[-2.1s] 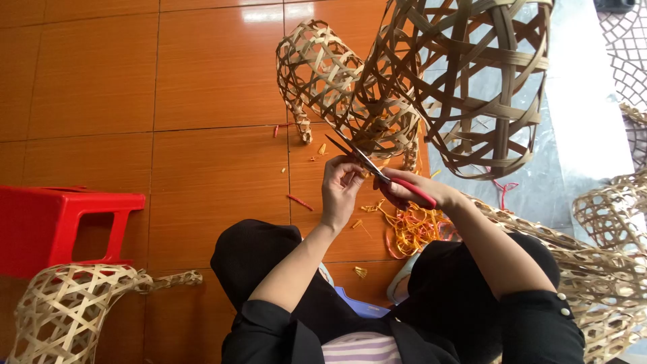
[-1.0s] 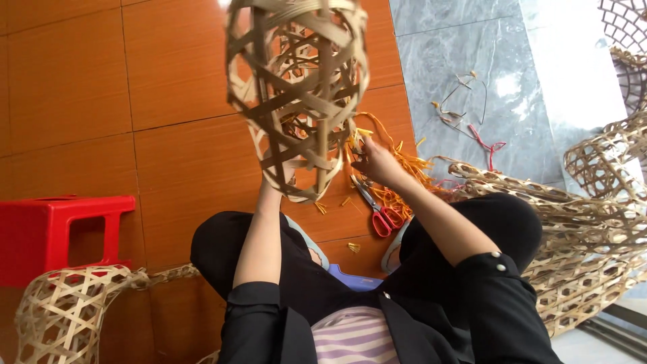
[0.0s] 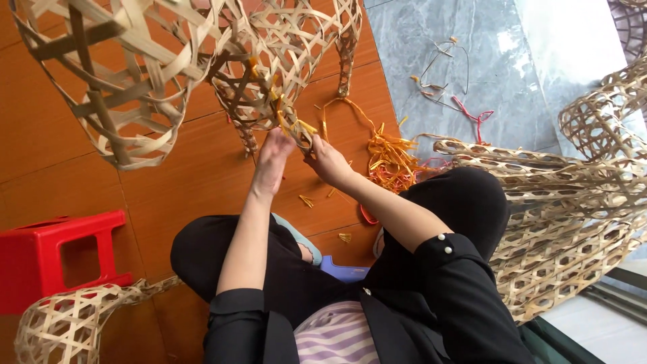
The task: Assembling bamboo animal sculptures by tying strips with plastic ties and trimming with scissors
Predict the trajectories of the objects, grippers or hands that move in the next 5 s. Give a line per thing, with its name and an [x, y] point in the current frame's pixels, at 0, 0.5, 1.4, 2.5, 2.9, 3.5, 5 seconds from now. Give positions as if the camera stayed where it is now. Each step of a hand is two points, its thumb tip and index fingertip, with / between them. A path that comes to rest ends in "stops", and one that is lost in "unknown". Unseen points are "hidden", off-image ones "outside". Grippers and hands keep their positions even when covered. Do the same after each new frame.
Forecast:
woven bamboo horse with yellow ties: [268, 56] [193, 58] [194, 93] [246, 87] [162, 79] [42, 199] [38, 207]
left hand: [292, 138]/[289, 124] [188, 128]/[204, 111] [176, 159]/[186, 153] [218, 144]/[222, 136] [202, 146]/[132, 132] [121, 270]/[100, 271] [301, 178]/[293, 173]
right hand: [306, 157]/[311, 140] [367, 149]/[369, 149] [385, 95]/[412, 61] [386, 86]/[407, 66] [400, 95]/[399, 79] [377, 137]/[373, 126] [529, 151]/[539, 131]

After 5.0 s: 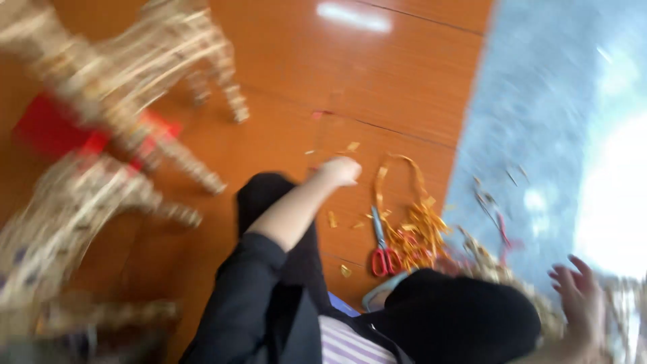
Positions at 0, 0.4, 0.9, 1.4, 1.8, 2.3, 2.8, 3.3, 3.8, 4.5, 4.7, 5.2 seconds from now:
woven bamboo horse frame: [619, 309] [619, 309] [581, 321] [589, 115] [371, 123] [391, 113] [386, 93] [395, 98] [392, 94] [401, 99] [408, 95] [395, 107]
left hand: [350, 184]/[346, 176] [331, 180]/[336, 164] [308, 172]/[311, 157] [377, 128]/[377, 107] [310, 72]/[326, 61] [308, 99]/[384, 92] [365, 108]/[375, 102] [378, 151]/[387, 109] [376, 132]/[373, 104] [369, 119]/[373, 115] [379, 114]/[383, 106] [350, 102]/[373, 90]
right hand: [557, 270]/[573, 260] [565, 316]/[569, 317] [527, 299]/[531, 305] [614, 269]/[619, 243] [468, 199]/[489, 171] [443, 189]/[451, 168] [438, 175]/[455, 139] [482, 129]/[479, 74] [422, 151]/[399, 103] [417, 167]/[365, 127] [413, 150]/[376, 99] [463, 150]/[475, 120]

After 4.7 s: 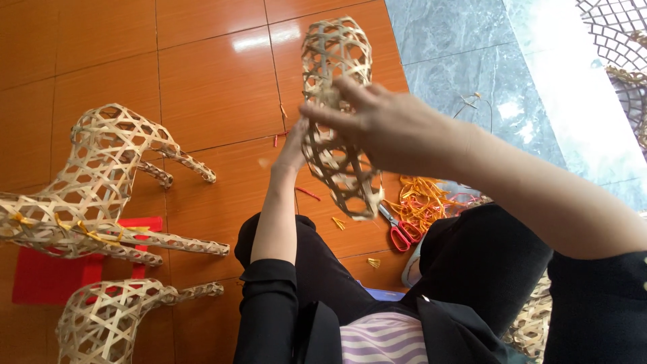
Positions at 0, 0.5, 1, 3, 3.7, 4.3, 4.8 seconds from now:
woven bamboo horse frame: [337, 86] [331, 100] [323, 122] [326, 129] [324, 109] [271, 70] [294, 86]
narrow woven bamboo leg tube: hidden hidden hidden [515, 187] [539, 191] [554, 160] [376, 110]
left hand: [318, 115]/[321, 105] [286, 119]/[304, 97] [260, 109]/[288, 80] [255, 186]/[289, 171] [285, 169]/[274, 141] [249, 122]/[243, 123] [279, 127]/[274, 132]
right hand: [358, 136]/[303, 109] [405, 112]/[403, 82] [449, 125]/[460, 103] [381, 130]/[395, 115] [445, 168]/[447, 184] [491, 150]/[493, 154] [402, 192]/[399, 180]

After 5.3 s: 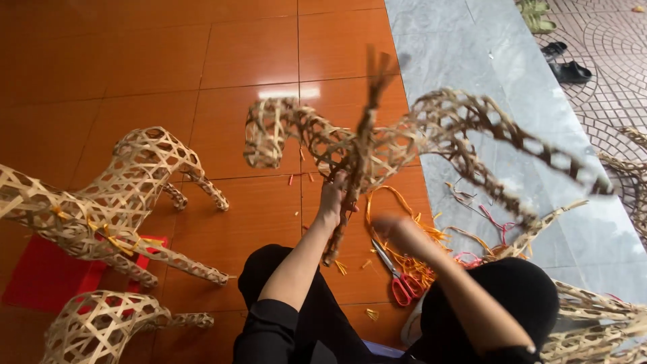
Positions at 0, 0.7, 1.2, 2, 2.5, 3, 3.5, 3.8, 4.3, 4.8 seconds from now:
woven bamboo horse frame: [379, 150] [363, 133] [340, 123] [360, 131] [372, 124] [378, 128] [390, 134] [393, 130] [385, 128] [384, 132]
narrow woven bamboo leg tube: [354, 167] [444, 200] [444, 198] [440, 212] [433, 208] [421, 201] [432, 228] [431, 224] [420, 222] [412, 219]
left hand: [347, 173]/[350, 175] [340, 159]/[315, 149] [339, 168]/[305, 157] [360, 182]/[349, 182] [377, 181]/[361, 188] [383, 191]/[359, 169] [356, 143]/[358, 128] [357, 129]/[361, 124] [368, 133]/[366, 125] [377, 140]/[370, 124]
right hand: [384, 235]/[374, 224] [383, 176]/[389, 170] [372, 172]/[375, 166] [370, 172]/[378, 167] [356, 191]/[377, 169] [366, 183]/[374, 165] [384, 188]/[393, 169] [389, 185]/[396, 171] [398, 191]/[404, 187] [400, 192]/[407, 186]

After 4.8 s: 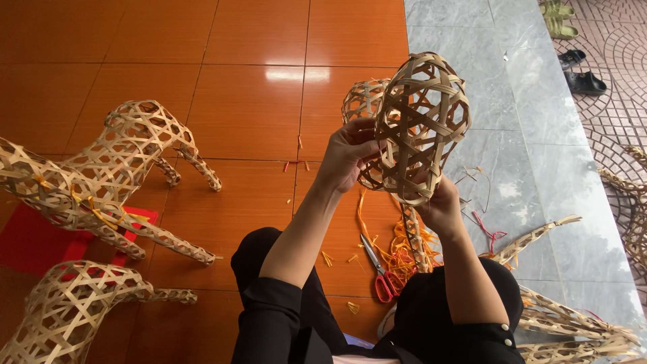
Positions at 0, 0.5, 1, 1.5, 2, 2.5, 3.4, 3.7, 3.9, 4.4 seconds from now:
woven bamboo horse frame: [392, 131] [392, 126] [393, 126] [398, 124] [393, 128] [394, 119] [379, 121] [364, 129] [362, 129] [370, 128]
narrow woven bamboo leg tube: [412, 227] [415, 231] [423, 241] [424, 240] [422, 236] [423, 237] [409, 229] [399, 216] [393, 219] [387, 222]
left hand: [385, 140]/[379, 122] [380, 136]/[375, 122] [367, 132]/[365, 126] [359, 126]/[357, 124] [363, 128]/[368, 122] [370, 178]/[340, 136] [360, 176]/[354, 179] [345, 175]/[329, 157] [338, 165]/[321, 139] [342, 167]/[322, 140]
right hand: [401, 195]/[409, 190] [394, 186]/[404, 181] [384, 185]/[394, 179] [385, 185]/[396, 176] [390, 180]/[398, 175] [387, 180]/[394, 167] [379, 194]/[381, 189] [368, 185]/[375, 192] [364, 176]/[366, 190] [364, 176]/[360, 183]

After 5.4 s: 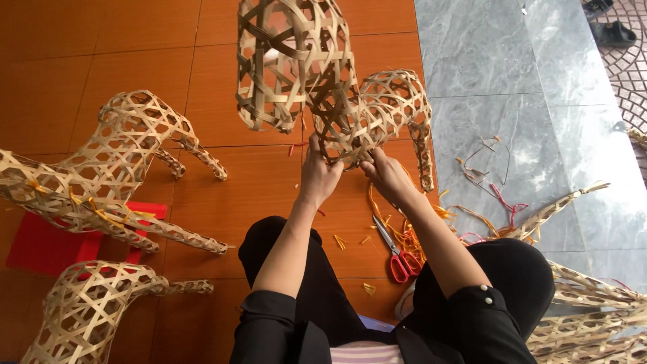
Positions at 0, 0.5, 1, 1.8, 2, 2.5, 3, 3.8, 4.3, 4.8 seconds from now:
woven bamboo horse frame: [369, 116] [357, 98] [350, 124] [347, 117] [362, 113] [370, 115] [341, 97] [335, 95] [390, 126] [404, 135]
narrow woven bamboo leg tube: [384, 187] [371, 183] [376, 171] [365, 200] [356, 188] [350, 200] [325, 188] [328, 186] [375, 219] [387, 218]
left hand: [336, 162]/[326, 135] [346, 155]/[336, 139] [332, 154]/[351, 139] [317, 145]/[306, 137] [312, 147]/[310, 152] [354, 147]/[333, 149] [312, 151]/[300, 147] [319, 149]/[312, 147] [370, 158]/[361, 160] [365, 167]/[368, 164]
right hand: [360, 163]/[370, 164] [354, 171]/[366, 165] [366, 163]/[368, 149] [337, 190]/[351, 184] [335, 190]/[350, 187] [331, 190]/[341, 176] [349, 176]/[348, 169] [344, 199]/[343, 197] [392, 171]/[394, 170] [381, 169]/[378, 163]

